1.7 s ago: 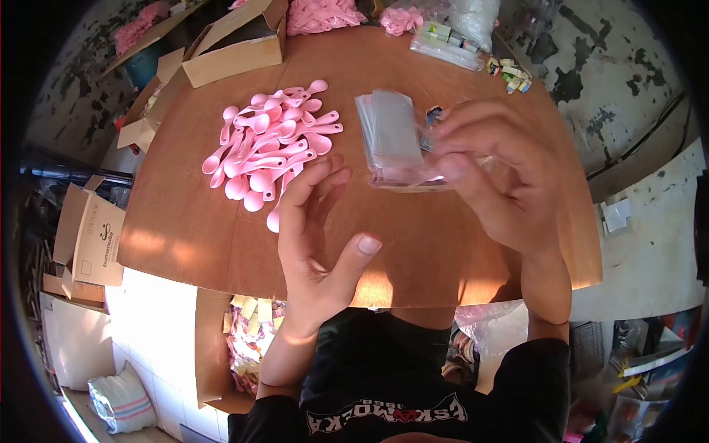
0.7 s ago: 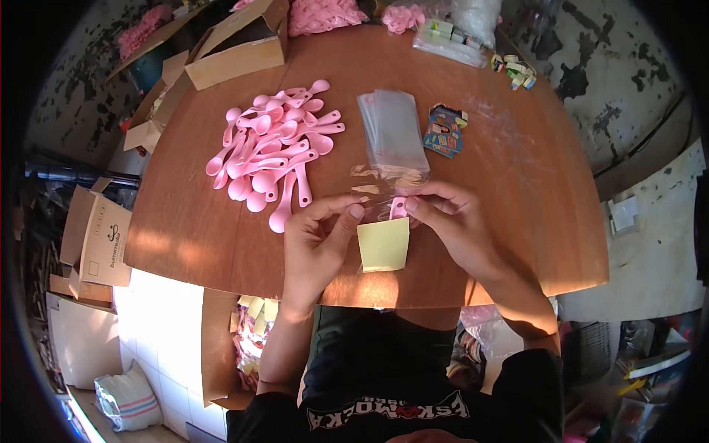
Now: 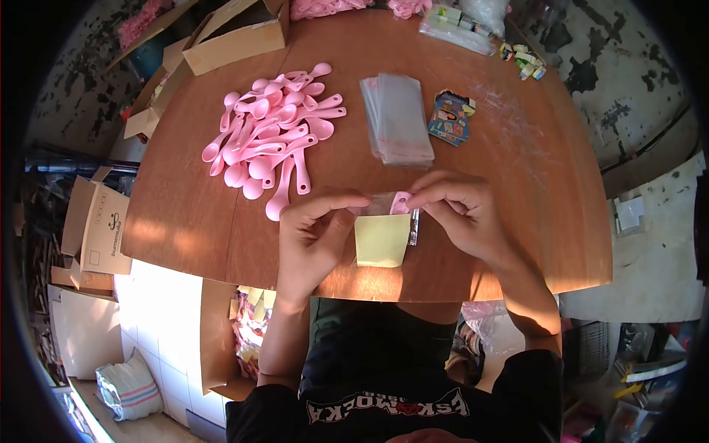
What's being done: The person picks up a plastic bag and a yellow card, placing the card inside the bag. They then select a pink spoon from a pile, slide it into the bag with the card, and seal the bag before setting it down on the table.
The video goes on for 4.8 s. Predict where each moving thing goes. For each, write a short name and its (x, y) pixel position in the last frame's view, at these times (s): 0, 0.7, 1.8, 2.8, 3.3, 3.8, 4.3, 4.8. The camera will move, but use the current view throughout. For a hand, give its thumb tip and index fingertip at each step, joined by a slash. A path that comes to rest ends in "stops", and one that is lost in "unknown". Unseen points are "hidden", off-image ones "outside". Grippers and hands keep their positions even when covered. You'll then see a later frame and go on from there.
clear plastic bag: hidden hidden (394, 134) (389, 134) (397, 150) (365, 147) (350, 132) (359, 131)
yellow card: hidden hidden (452, 114) (452, 114) (452, 114) (450, 114) (447, 114) (455, 88)
left hand: (350, 209)/(365, 196) (358, 209)/(348, 175) (379, 277)/(398, 267) (377, 172)/(387, 147) (373, 164)/(388, 144) (357, 133)/(358, 117) (342, 117)/(355, 110) (349, 126)/(358, 121)
right hand: (424, 201)/(409, 202) (408, 222)/(407, 197) (403, 178)/(414, 141) (413, 177)/(406, 158) (407, 186)/(399, 169) (453, 136)/(456, 123) (455, 139)/(454, 127) (497, 85)/(493, 75)

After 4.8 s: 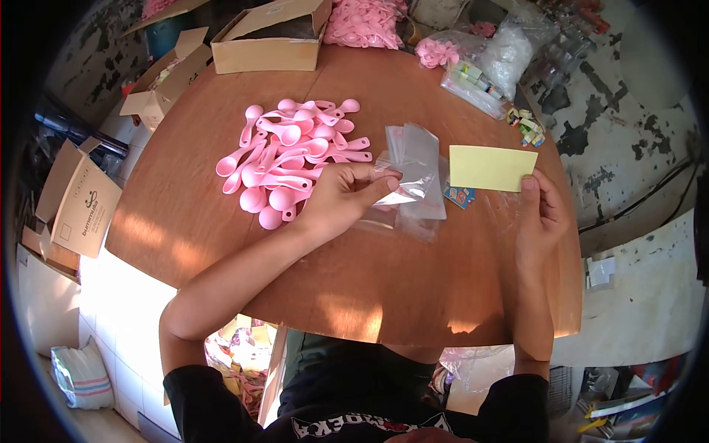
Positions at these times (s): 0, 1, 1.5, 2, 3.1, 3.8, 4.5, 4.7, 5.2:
clear plastic bag: (397, 188) (425, 225) (419, 295) (331, 283) (358, 279) (407, 278) (461, 258) (464, 259) (446, 276)
yellow card: (491, 168) (409, 249) (399, 325) (334, 325) (355, 319) (403, 314) (448, 292) (442, 291) (434, 300)
pink plastic spoon: hidden hidden (354, 183) (342, 181) (440, 213) (432, 282) (510, 289) (504, 286) (478, 305)
left hand: (394, 184)/(399, 179) (429, 229)/(434, 205) (437, 327)/(446, 286) (342, 299)/(328, 262) (366, 297)/(353, 259) (421, 291)/(412, 251) (468, 241)/(466, 208) (455, 240)/(458, 223) (435, 272)/(455, 250)
right hand: (529, 177)/(526, 166) (445, 238)/(438, 216) (418, 311)/(403, 306) (359, 176)/(343, 158) (489, 163)/(488, 138) (427, 241)/(425, 227) (499, 223)/(506, 209) (496, 230)/(499, 225) (480, 248)/(487, 251)

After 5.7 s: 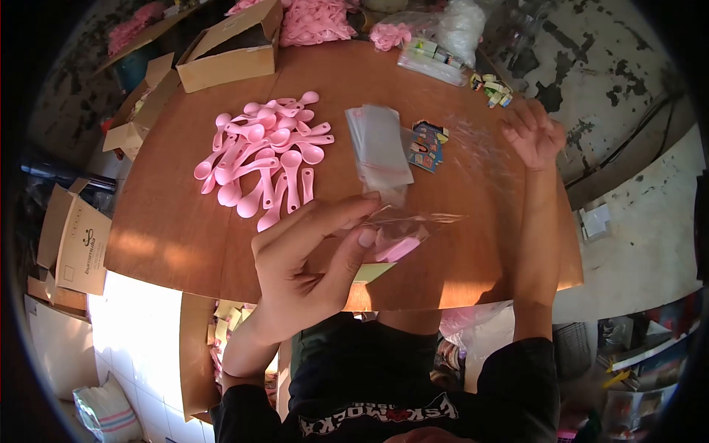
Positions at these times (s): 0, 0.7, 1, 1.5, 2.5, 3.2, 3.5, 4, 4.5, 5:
clear plastic bag: (393, 235) (398, 216) (391, 205) (385, 210) (392, 212) (401, 169) (384, 208) (373, 220) (382, 234) (374, 238)
yellow card: (373, 271) (387, 239) (378, 235) (381, 234) (386, 235) (407, 171) (386, 243) (379, 252) (382, 253) (372, 253)
pink plastic spoon: (397, 250) (406, 227) (396, 214) (398, 219) (402, 219) (402, 177) (407, 221) (393, 217) (397, 218) (389, 221)
left hand: (363, 232)/(366, 200) (373, 209)/(378, 185) (368, 205)/(365, 183) (362, 210)/(361, 189) (366, 210)/(367, 189) (346, 212)/(297, 154) (393, 240)/(375, 187) (381, 235)/(368, 201) (365, 212)/(368, 202) (348, 217)/(361, 206)
right hand: (532, 121)/(522, 119) (544, 220)/(481, 196) (504, 127)/(492, 129) (544, 129)/(527, 119) (524, 180)/(529, 179) (420, 159)/(417, 146) (408, 194)/(400, 194) (401, 212)/(393, 202) (407, 211)/(398, 203) (405, 218)/(393, 213)

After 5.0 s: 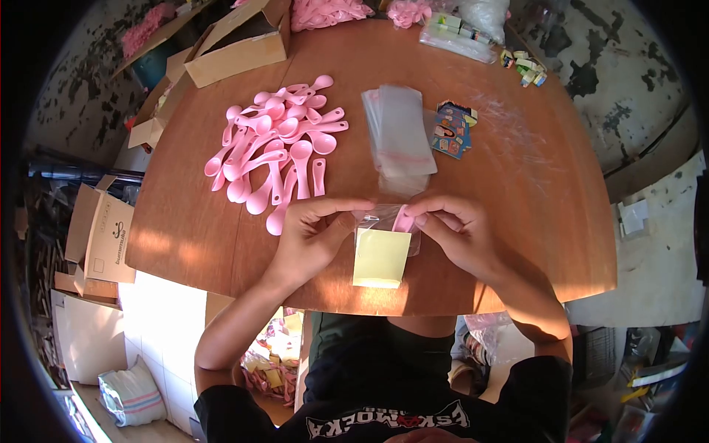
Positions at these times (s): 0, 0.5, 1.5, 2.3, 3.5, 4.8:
clear plastic bag: hidden hidden (408, 143) (407, 160) (397, 168) (345, 173)
yellow card: (452, 130) (452, 130) (452, 130) (452, 130) (452, 130) (460, 97)
left hand: (356, 216)/(370, 204) (362, 212)/(372, 200) (282, 353)/(269, 323) (373, 190)/(381, 172) (377, 187)/(391, 160) (353, 148)/(362, 145)
right hand: (420, 218)/(406, 212) (410, 241)/(406, 215) (419, 185)/(418, 167) (423, 178)/(422, 175) (413, 194)/(413, 187) (500, 83)/(490, 80)

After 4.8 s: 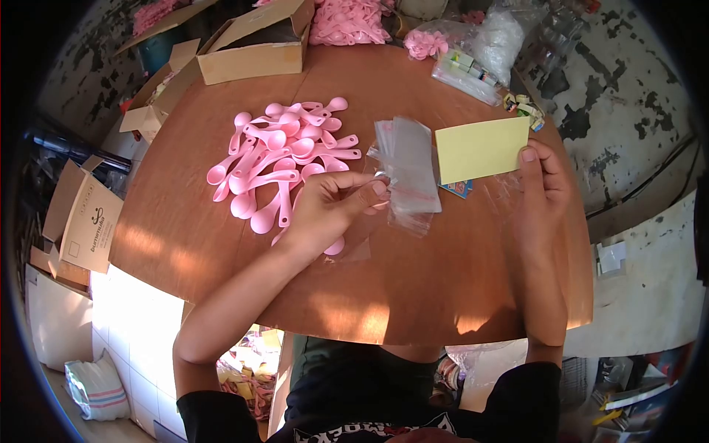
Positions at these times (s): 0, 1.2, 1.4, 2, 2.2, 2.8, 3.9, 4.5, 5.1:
clear plastic bag: (371, 210) (392, 226) (383, 239) (311, 138) (314, 140) (345, 152) (395, 208) (399, 210) (395, 218)
yellow card: (482, 150) (379, 243) (370, 268) (331, 184) (334, 183) (348, 194) (379, 225) (380, 226) (392, 231)
pink plastic spoon: (333, 245) hidden hidden (328, 246) (342, 240) (346, 278) (438, 170) (494, 144) (443, 180)
left hand: (381, 186)/(385, 183) (403, 219)/(411, 198) (410, 233)/(416, 196) (338, 150)/(314, 115) (341, 151)/(317, 113) (366, 167)/(351, 128) (400, 223)/(405, 183) (403, 224)/(406, 184) (406, 220)/(408, 188)
right hand: (526, 149)/(516, 142) (417, 237)/(404, 216) (413, 246)/(402, 227) (340, 252)/(332, 232) (348, 271)/(343, 254) (353, 282)/(343, 267) (466, 148)/(462, 121) (538, 128)/(553, 109) (474, 151)/(471, 131)

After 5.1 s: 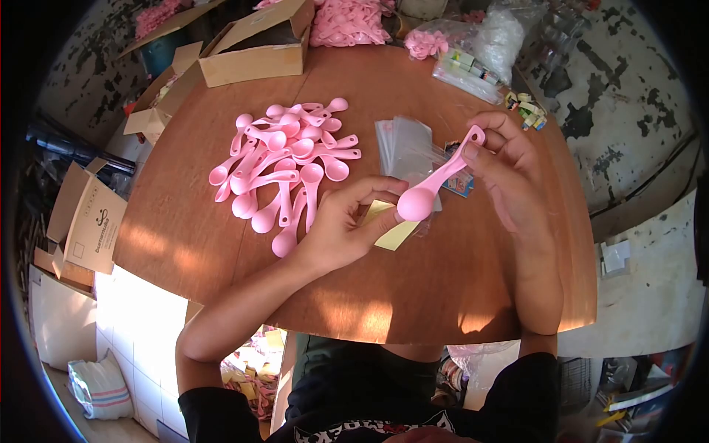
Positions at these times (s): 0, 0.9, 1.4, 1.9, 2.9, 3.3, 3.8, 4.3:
clear plastic bag: (391, 216) (392, 209) (391, 217) (396, 218) (405, 234) (390, 246) (388, 251) (396, 243)
yellow card: (390, 229) (392, 229) (387, 230) (388, 232) (386, 268) (362, 281) (360, 284) (373, 276)
pink plastic spoon: (439, 177) (458, 156) (435, 172) (413, 191) (388, 233) (382, 225) (378, 230) hidden
left hand: (404, 218)/(405, 187) (396, 207)/(403, 198) (396, 205)/(402, 191) (395, 209)/(401, 185) (398, 211)/(408, 186) (393, 220)/(408, 201) (395, 227)/(403, 208) (390, 222)/(405, 206)
right hand: (469, 147)/(467, 128) (490, 137)/(502, 118) (458, 153)/(473, 129) (426, 179)/(434, 169) (435, 204)/(431, 186) (421, 208)/(428, 198) (422, 216)/(426, 210) (480, 178)/(487, 180)

